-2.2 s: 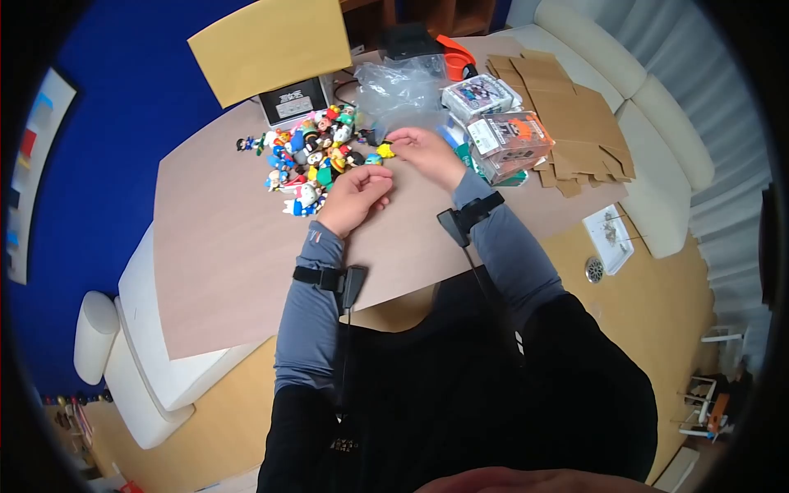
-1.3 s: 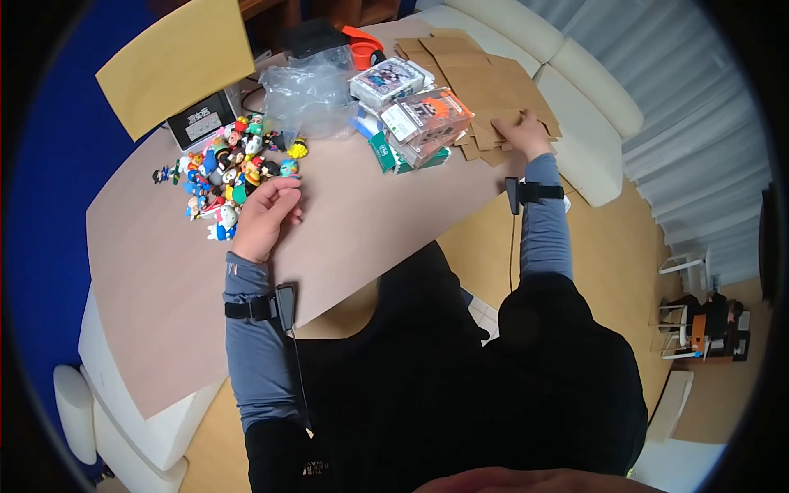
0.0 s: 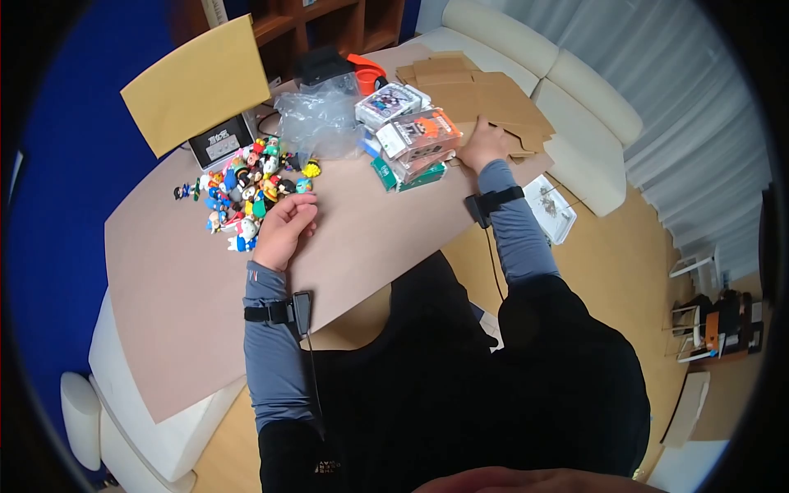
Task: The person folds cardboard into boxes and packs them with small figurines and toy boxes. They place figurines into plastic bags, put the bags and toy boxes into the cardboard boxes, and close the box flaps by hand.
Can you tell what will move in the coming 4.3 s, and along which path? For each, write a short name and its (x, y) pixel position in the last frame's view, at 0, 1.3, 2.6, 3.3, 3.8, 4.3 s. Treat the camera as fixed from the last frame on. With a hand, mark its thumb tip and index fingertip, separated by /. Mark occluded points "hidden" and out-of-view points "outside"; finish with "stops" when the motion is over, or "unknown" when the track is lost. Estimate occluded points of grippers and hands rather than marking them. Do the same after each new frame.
brown cardboard box: (499, 108) (274, 135) (287, 213) (265, 231) (254, 242) (247, 261)
left hand: (313, 208)/(316, 201) (297, 170)/(215, 86) (226, 208)/(226, 166) (196, 253)/(203, 235) (240, 264)/(181, 239) (240, 276)/(183, 236)
right hand: (457, 146)/(485, 118) (294, 100)/(275, 89) (336, 211)/(316, 188) (300, 175)/(288, 146) (289, 173)/(271, 139) (261, 209)/(249, 161)

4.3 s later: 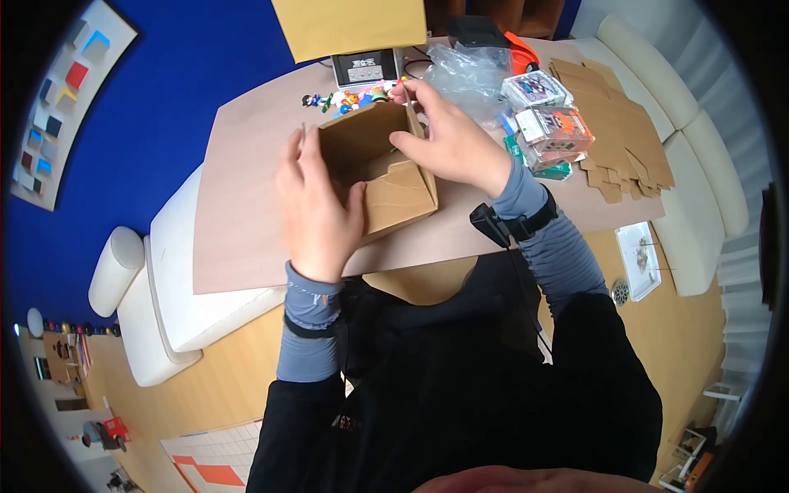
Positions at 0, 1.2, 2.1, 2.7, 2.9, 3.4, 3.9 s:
brown cardboard box: (374, 170) (366, 164) (381, 176) (382, 173) (380, 176) (317, 214) (301, 210)
left hand: (354, 185)/(316, 126) (307, 163)/(288, 126) (338, 171)/(318, 139) (343, 167)/(312, 142) (334, 161)/(302, 145) (193, 227)/(213, 198) (222, 222)/(248, 207)
right hand: (400, 131)/(401, 85) (360, 138)/(370, 94) (388, 155)/(375, 107) (385, 153)/(391, 116) (376, 151)/(386, 118) (320, 253)/(285, 169) (320, 293)/(293, 303)

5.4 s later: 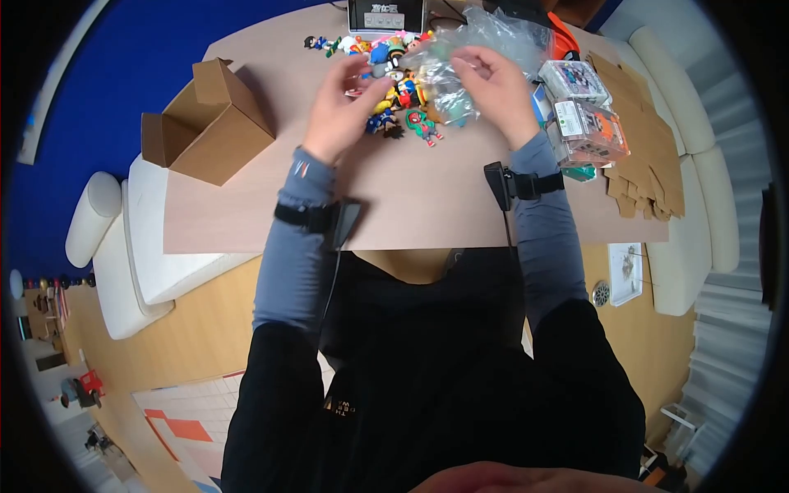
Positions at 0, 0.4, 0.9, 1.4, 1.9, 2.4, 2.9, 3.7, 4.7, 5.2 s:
small clear plastic bag: (438, 80) (416, 77) (429, 67) (434, 70) (503, 83) (451, 95) (448, 94) (445, 99) stops
green figurine with red striped legs: (423, 126) (423, 126) (423, 126) (423, 126) (423, 126) (421, 130) (422, 116) (419, 83) (427, 95) (430, 97)
left hand: (389, 84)/(370, 60) (382, 60)/(385, 60) (394, 75)/(380, 69) (415, 84)/(416, 85) (415, 108)/(408, 98) (421, 131)/(410, 112) (417, 123)/(412, 106) (410, 96)/(409, 71) (420, 104)/(421, 79) (418, 95)/(416, 77)
right hand: (455, 65)/(454, 58) (454, 66)/(438, 74) (448, 76)/(448, 79) (450, 77)/(450, 78) (525, 71)/(525, 79) (449, 80)/(452, 87) (447, 80)/(449, 87) (447, 83)/(450, 93) (440, 85)/(438, 94) (443, 78)/(433, 86)

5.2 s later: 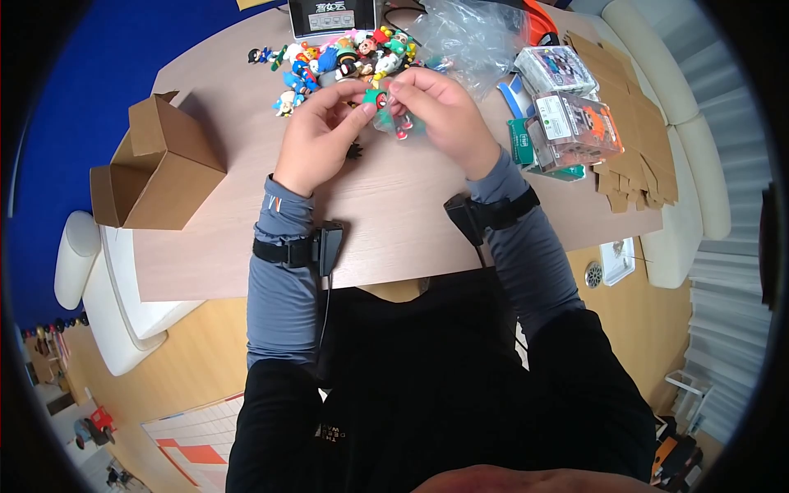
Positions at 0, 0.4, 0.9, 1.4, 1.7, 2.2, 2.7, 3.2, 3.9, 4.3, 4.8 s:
small clear plastic bag: (399, 115) (395, 113) (397, 105) (400, 110) (399, 114) (365, 124) (373, 119) (389, 137) (375, 133) (373, 120) (367, 114)
green figurine with red striped legs: (386, 108) (381, 103) (379, 107) (386, 119) (387, 116) (370, 114) (378, 107) (397, 130) (380, 135) hidden hidden
turquoise figurine with blue cap: (422, 120) (422, 120) (422, 120) (422, 120) (422, 120) (422, 120) (429, 107) (425, 118) (404, 87) (401, 85) (386, 92)
left hand: (371, 110)/(367, 86) (372, 110)/(368, 88) (377, 123)/(377, 90) (367, 118)/(369, 105) (366, 117)/(366, 107) (355, 107)/(351, 101) (356, 100)/(357, 91) (381, 120)/(384, 116) (368, 107)/(371, 99) (363, 102)/(363, 89) (351, 95)/(347, 82)
right hand: (397, 87)/(386, 98) (393, 94)/(387, 102) (418, 76)/(400, 81) (424, 71)/(405, 73) (418, 71)/(407, 81) (417, 74)/(411, 88) (415, 114)/(436, 94) (412, 125)/(424, 100) (394, 95)/(400, 76) (386, 91)/(393, 72) (380, 109)/(384, 78)

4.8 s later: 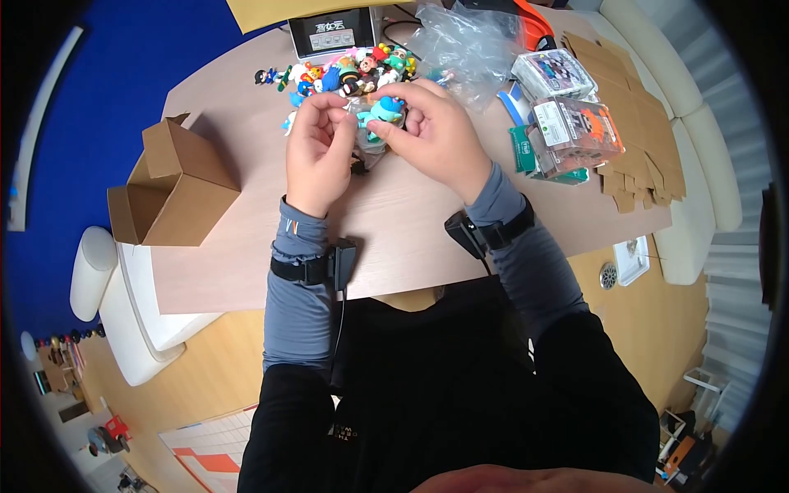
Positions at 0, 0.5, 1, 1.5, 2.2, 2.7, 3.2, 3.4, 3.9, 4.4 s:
small clear plastic bag: (369, 133) (369, 135) (361, 137) (365, 131) (375, 130) (389, 132) (370, 119) (363, 122) (373, 126) (356, 119)
green figurine with red striped legs: hidden hidden hidden hidden (384, 143) (397, 150) (380, 134) (379, 133) (373, 118) (346, 108)
turquoise figurine with blue cap: (383, 113) (376, 122) (366, 123) (374, 119) (374, 122) (384, 132) (363, 141) (360, 148) (356, 134) (368, 129)
left hand: (353, 116)/(348, 104) (353, 118)/(352, 110) (338, 112)/(342, 107) (340, 110)/(346, 106) (341, 116)/(341, 108) (364, 129)/(353, 110) (353, 115)/(346, 114) (343, 110)/(331, 100) (379, 127)/(376, 107) (355, 111)/(352, 97)
right hand: (381, 128)/(382, 98) (378, 133)/(376, 110) (377, 128)/(366, 102) (393, 115)/(394, 128) (398, 119)/(400, 130) (405, 111)/(411, 135) (372, 149)/(376, 110) (369, 158)/(369, 126) (380, 144)/(378, 99) (543, 137)/(525, 96)

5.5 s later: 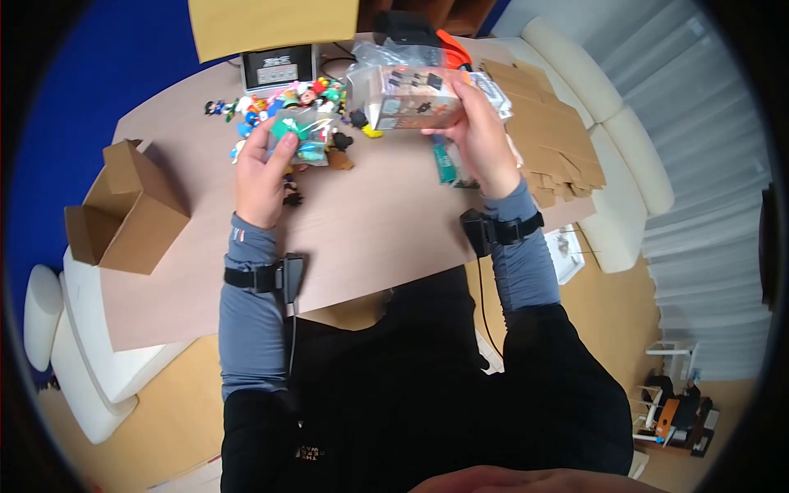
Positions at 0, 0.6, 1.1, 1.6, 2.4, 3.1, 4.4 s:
small clear plastic bag: (303, 137) (276, 127) (297, 139) (310, 143) hidden hidden hidden
green figurine with red striped legs: (290, 129) (262, 126) (288, 131) (309, 133) hidden hidden hidden
turquoise figurine with blue cap: (309, 153) (289, 134) (307, 148) (311, 156) hidden hidden hidden
orange and clear toy box: (417, 99) (344, 129) (349, 129) (349, 135) (325, 141) (342, 122) (335, 122)
left hand: (290, 133)/(292, 113) (269, 123)/(264, 114) (302, 132)/(295, 126) (295, 140)/(304, 132) (297, 146)/(298, 136) (298, 144)/(261, 106) (332, 146)/(303, 104)
right hand: (463, 85)/(437, 74) (374, 95)/(352, 108) (384, 93)/(362, 106) (386, 92)/(356, 99) (345, 121)/(338, 101) (369, 102)/(359, 89) (368, 102)/(356, 90)

